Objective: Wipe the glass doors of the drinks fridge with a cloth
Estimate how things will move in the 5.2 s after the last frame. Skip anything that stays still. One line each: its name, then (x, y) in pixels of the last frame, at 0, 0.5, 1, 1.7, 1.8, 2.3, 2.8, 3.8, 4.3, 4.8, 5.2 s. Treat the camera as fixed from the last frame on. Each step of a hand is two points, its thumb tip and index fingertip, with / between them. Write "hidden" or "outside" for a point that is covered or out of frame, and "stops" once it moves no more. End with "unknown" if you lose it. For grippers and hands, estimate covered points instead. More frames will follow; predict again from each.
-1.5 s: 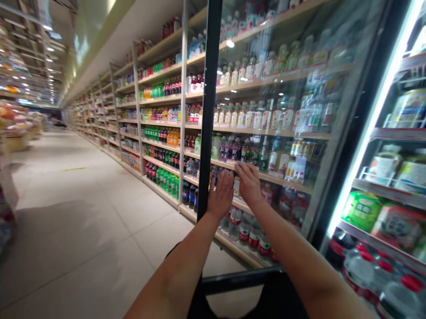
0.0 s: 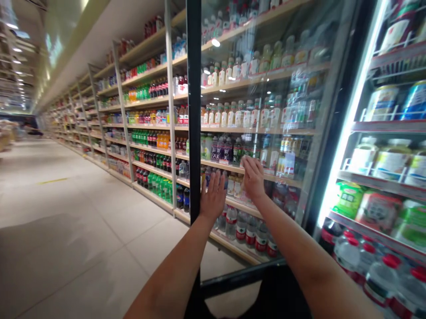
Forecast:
white patterned cloth: (245, 162) (271, 163) (277, 160) (269, 154) (258, 154) (289, 150) (295, 170) (287, 198) (271, 202) (272, 203) (280, 207)
right hand: (249, 166)/(243, 155) (271, 169)/(268, 157) (278, 167)/(277, 155) (271, 160)/(266, 148) (263, 161)/(255, 151) (287, 154)/(287, 142) (293, 170)/(291, 163) (294, 187)/(296, 181) (264, 204)/(266, 193) (272, 201)/(276, 191) (278, 203)/(286, 198)

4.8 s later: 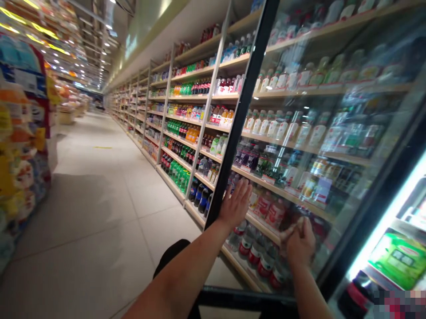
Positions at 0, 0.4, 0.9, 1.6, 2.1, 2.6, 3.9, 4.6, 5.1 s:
white patterned cloth: (295, 229) (303, 236) (268, 229) (248, 228) (238, 238) (259, 235) (268, 195) (261, 192) (282, 185)
right hand: (296, 227)/(302, 217) (302, 231)/(312, 228) (267, 229)/(265, 221) (253, 233)/(248, 222) (248, 246)/(237, 238) (262, 234)/(261, 222) (268, 206)/(269, 193) (266, 197)/(265, 183) (283, 194)/(284, 181)

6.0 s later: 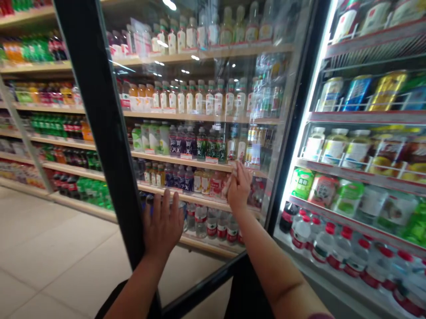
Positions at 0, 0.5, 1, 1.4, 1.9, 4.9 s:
white patterned cloth: (232, 174) (224, 180) (220, 188) (228, 185) (200, 157) (199, 188)
right hand: (234, 179)/(234, 165) (225, 184)/(223, 170) (220, 195)/(218, 180) (230, 191)/(231, 176) (206, 167)/(197, 150) (204, 196)/(197, 185)

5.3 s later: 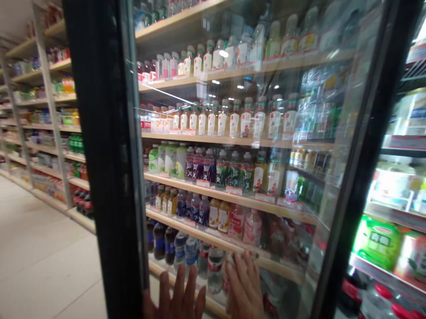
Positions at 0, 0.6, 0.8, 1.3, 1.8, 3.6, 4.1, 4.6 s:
white patterned cloth: (234, 261) (270, 247) (259, 257) (236, 260) (248, 253) hidden hidden (268, 47)
right hand: (240, 276)/(239, 258) (261, 262)/(270, 247) (253, 272)/(263, 255) (240, 270)/(237, 263) (244, 273)/(241, 263) unknown

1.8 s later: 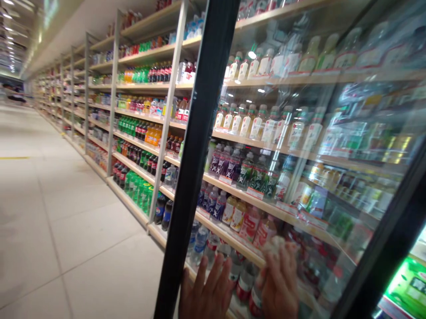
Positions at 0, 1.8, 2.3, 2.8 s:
white patterned cloth: (274, 250) hidden hidden (332, 62)

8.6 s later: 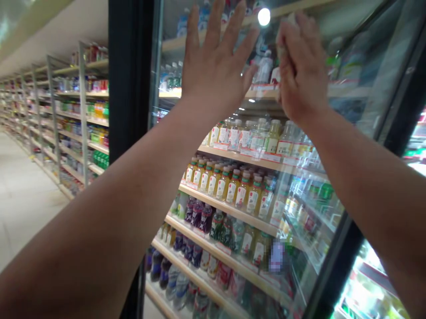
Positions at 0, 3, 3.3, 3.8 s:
white patterned cloth: (288, 31) (265, 78) (285, 124) (278, 105)
left hand: (255, 71)/(262, 27) (255, 92)/(279, 61) (280, 138)/(289, 122) (265, 113)/(280, 103)

